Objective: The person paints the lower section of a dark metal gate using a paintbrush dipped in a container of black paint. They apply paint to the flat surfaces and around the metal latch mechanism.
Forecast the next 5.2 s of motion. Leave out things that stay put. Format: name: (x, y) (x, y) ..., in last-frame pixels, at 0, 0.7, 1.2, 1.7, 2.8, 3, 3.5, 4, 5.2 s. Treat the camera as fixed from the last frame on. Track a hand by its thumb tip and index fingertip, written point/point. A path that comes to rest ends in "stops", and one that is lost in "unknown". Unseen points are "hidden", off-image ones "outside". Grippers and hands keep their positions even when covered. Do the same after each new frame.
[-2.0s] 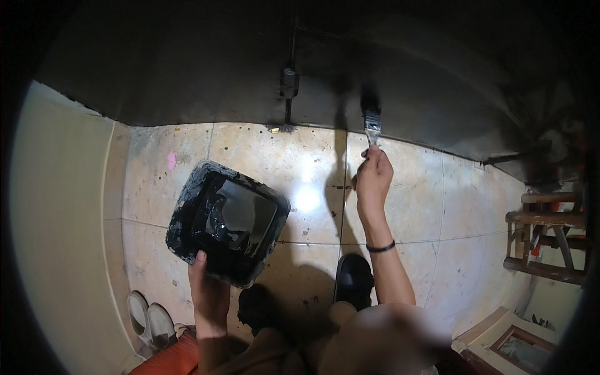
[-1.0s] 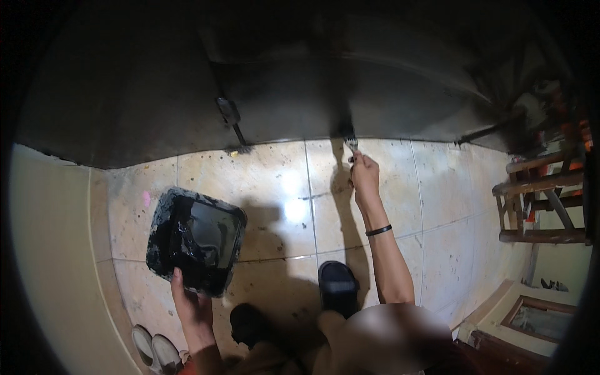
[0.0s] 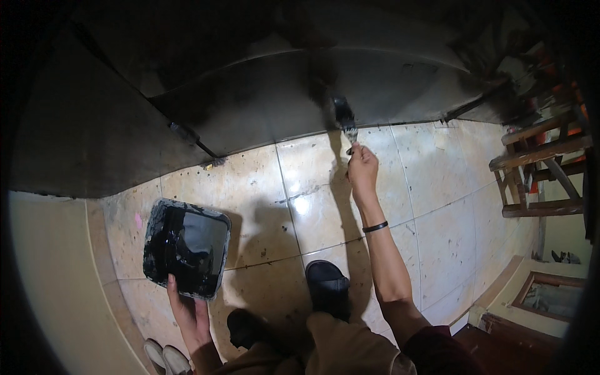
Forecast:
paintbrush with orange-tipped handle: (352, 137) (364, 146) (353, 147) (243, 146) (238, 157) (233, 145) (243, 141) (252, 150) (268, 152)
right hand: (357, 149)/(351, 162) (368, 153)/(361, 164) (360, 156)/(353, 165) (248, 160)/(253, 167) (245, 163)/(248, 176) (240, 155)/(246, 165) (251, 146)/(264, 156) (257, 162)/(265, 165) (271, 162)/(280, 162)

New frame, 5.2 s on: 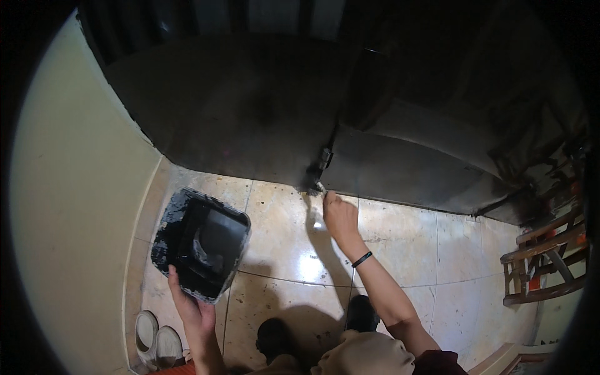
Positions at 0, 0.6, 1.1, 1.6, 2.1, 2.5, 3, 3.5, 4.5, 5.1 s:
square plastic tub of black paint: (201, 244) (213, 231) (410, 173) (541, 207) (478, 325) (516, 283) (535, 265) (527, 251) (508, 223) (517, 244)
paintbrush with orange-tipped handle: (322, 188) (390, 227) (566, 227) (535, 278) (550, 273) (559, 273) (567, 279) (577, 261) (560, 227) (556, 250)
left hand: (166, 270)/(180, 250) (174, 258)/(188, 238) (349, 165)/(369, 154) (563, 204)/(523, 178) (478, 361)/(456, 338) (518, 297)/(501, 281) (534, 266)/(520, 264) (525, 247)/(508, 245) (513, 217)/(503, 218) (517, 236)/(505, 231)
right hand: (321, 199)/(329, 203) (397, 240)/(398, 243) (569, 255)/(554, 248) (537, 295)/(524, 298) (545, 292)/(538, 291) (551, 296)/(550, 284) (567, 297)/(554, 297) unknown

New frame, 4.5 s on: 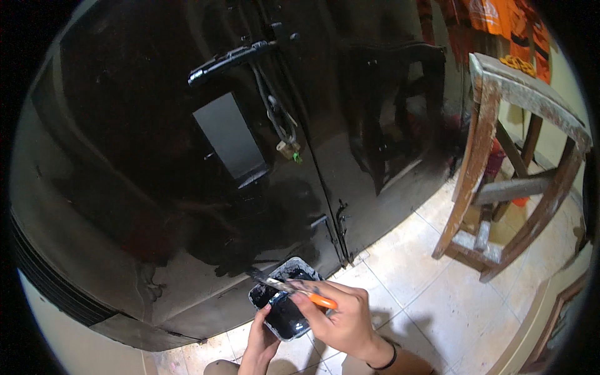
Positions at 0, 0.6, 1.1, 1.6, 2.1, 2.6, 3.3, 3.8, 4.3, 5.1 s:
square plastic tub of black paint: (287, 302) (375, 278) (373, 300) (351, 302) (346, 300) (344, 303) (325, 309) (317, 315) stops
paintbrush with orange-tipped handle: (291, 289) (431, 245) (405, 301) (379, 300) (375, 298) (368, 315) (358, 265) (355, 260) (358, 263) (360, 261)
left hand: (267, 305)/(280, 300) (352, 281)/(350, 276) (358, 305)/(353, 298) (339, 310)/(325, 300) (333, 309)/(323, 301) (328, 309)/(329, 306) (311, 313)/(313, 313) (302, 319)/(305, 320) stops
right hand: (297, 297)/(299, 285) (471, 256)/(453, 251) (418, 296)/(415, 299) (383, 305)/(384, 301) (380, 301)/(381, 297) (378, 322)/(380, 318) (362, 274)/(364, 271) (358, 268)/(360, 266) (365, 265)/(361, 265) (368, 265)/(363, 265)

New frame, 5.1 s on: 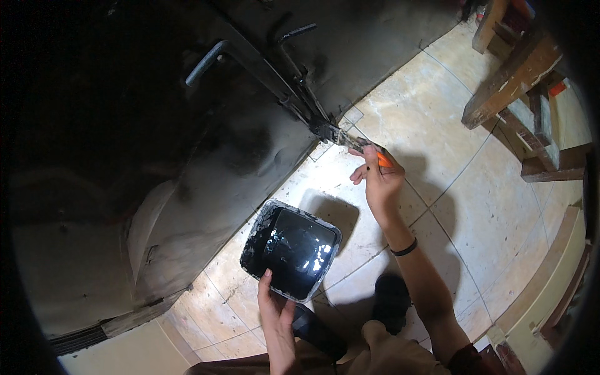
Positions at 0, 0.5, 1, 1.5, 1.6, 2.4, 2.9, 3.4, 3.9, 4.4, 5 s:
paintbrush with orange-tipped handle: (350, 142) (355, 151) (343, 143) (337, 156) (329, 150) (356, 154) (349, 149) (343, 144) (346, 139) (344, 134) (340, 93)
right hand: (367, 148)/(358, 148) (370, 152)/(361, 154) (356, 150)/(348, 151) (342, 177)/(348, 164) (334, 171)/(341, 155) (363, 163)/(359, 163) (365, 151)/(353, 154) (355, 159)/(352, 150) (349, 160)/(354, 144) (357, 151)/(355, 138) (370, 114)/(364, 103)

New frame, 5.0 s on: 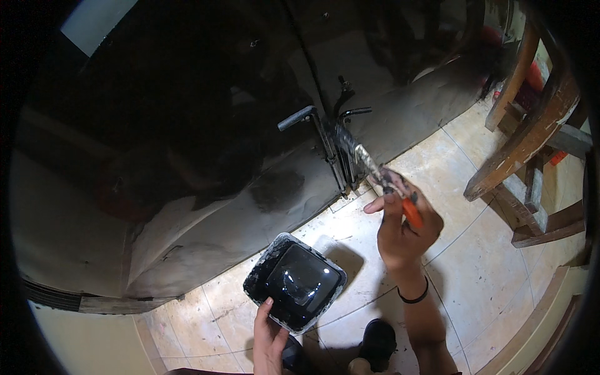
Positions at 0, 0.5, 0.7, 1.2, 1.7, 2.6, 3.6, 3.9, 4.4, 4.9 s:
paintbrush with orange-tipped handle: (373, 170) (368, 151) (338, 161) (352, 167) (374, 174) (360, 200) (411, 149) (383, 163) (372, 171) (380, 175)
right hand: (390, 187)/(386, 178) (399, 156)/(377, 165) (340, 187)/(350, 166) (367, 186)/(370, 174) (385, 201)/(385, 190) (359, 219)/(368, 206) (420, 165)/(419, 155) (378, 189)/(387, 174) (374, 194)/(384, 180) (393, 190)/(394, 180)

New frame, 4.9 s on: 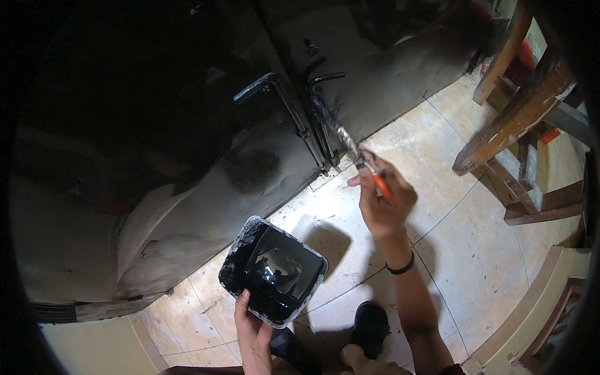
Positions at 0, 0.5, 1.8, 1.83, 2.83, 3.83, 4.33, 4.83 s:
paintbrush with orange-tipped handle: (352, 149) (357, 151) (354, 164) (352, 164) (328, 184) (324, 165) (359, 167) (357, 156)
right hand: (368, 166)/(370, 154) (368, 163)/(368, 155) (375, 174)/(363, 168) (375, 173)/(362, 169) (333, 205)/(337, 188) (320, 197)/(330, 177) (372, 171)/(366, 164) (372, 164)/(362, 157)

